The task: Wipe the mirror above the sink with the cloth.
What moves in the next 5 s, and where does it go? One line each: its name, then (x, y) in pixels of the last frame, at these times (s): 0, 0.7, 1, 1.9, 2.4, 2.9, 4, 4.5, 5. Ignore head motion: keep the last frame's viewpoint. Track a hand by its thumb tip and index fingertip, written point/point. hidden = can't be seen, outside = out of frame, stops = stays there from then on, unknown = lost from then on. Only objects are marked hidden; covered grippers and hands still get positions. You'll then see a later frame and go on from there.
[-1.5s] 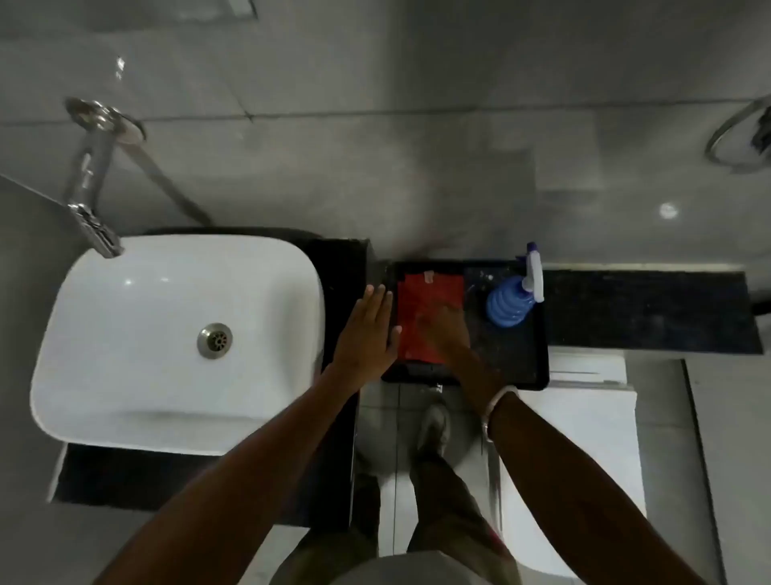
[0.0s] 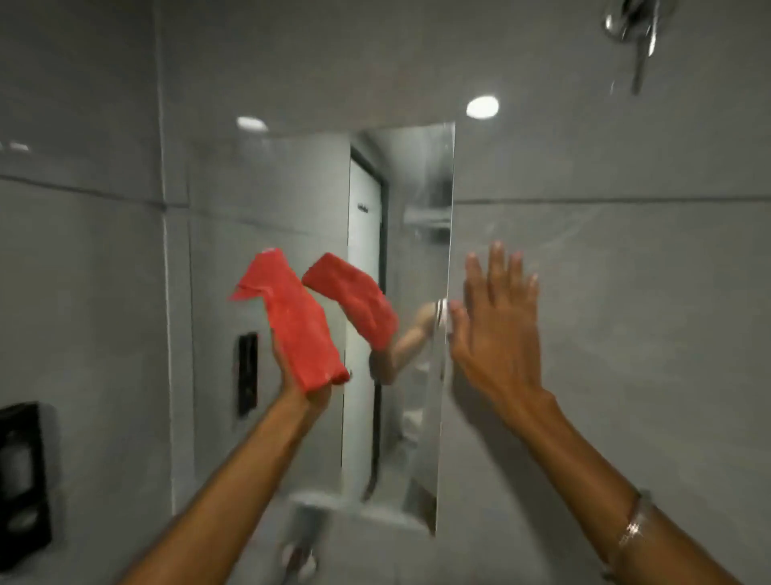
red cloth: (295, 320) (416, 238) (361, 230) (412, 512) (427, 247) (289, 182) (242, 438) (293, 396) (408, 464)
left hand: (359, 307)/(334, 277) (434, 265)/(448, 212) (370, 235)/(361, 183) (407, 548)/(426, 524) (456, 255)/(451, 204) (298, 164)/(275, 131) (253, 433)/(226, 407) (310, 395)/(275, 366) (434, 459)/(384, 430)
right hand: (456, 301)/(476, 255) (495, 263)/(513, 216) (496, 274)/(514, 227) (493, 355)/(512, 312) (466, 277)/(484, 230) (452, 275)/(471, 229) (475, 371)/(489, 328) stops

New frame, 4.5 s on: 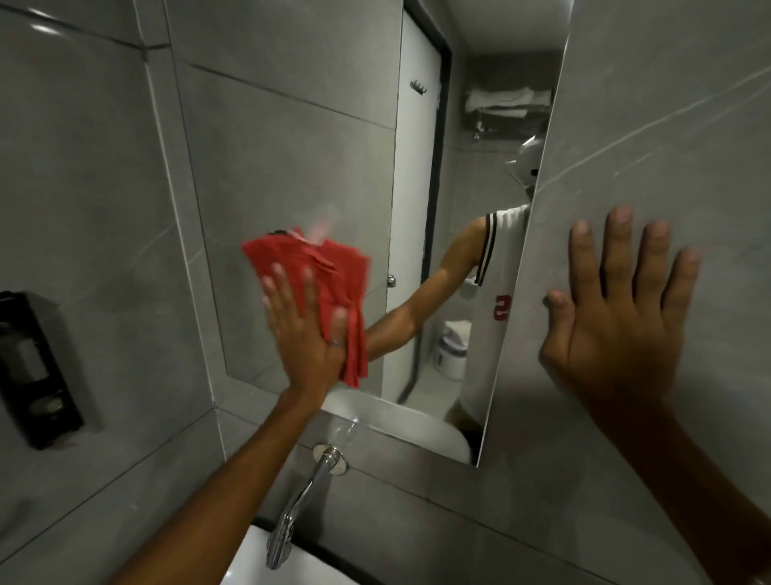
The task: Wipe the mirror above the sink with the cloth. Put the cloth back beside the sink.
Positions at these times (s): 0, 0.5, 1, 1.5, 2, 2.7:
red cloth: (316, 302) (452, 394) outside (478, 344) outside outside
left hand: (336, 302)/(294, 265) (487, 393)/(424, 352) outside (511, 366)/(502, 301) outside/(471, 554) outside
right hand: (559, 288)/(601, 225) (565, 288)/(593, 221) (587, 272)/(605, 208) (611, 330)/(617, 275) outside outside

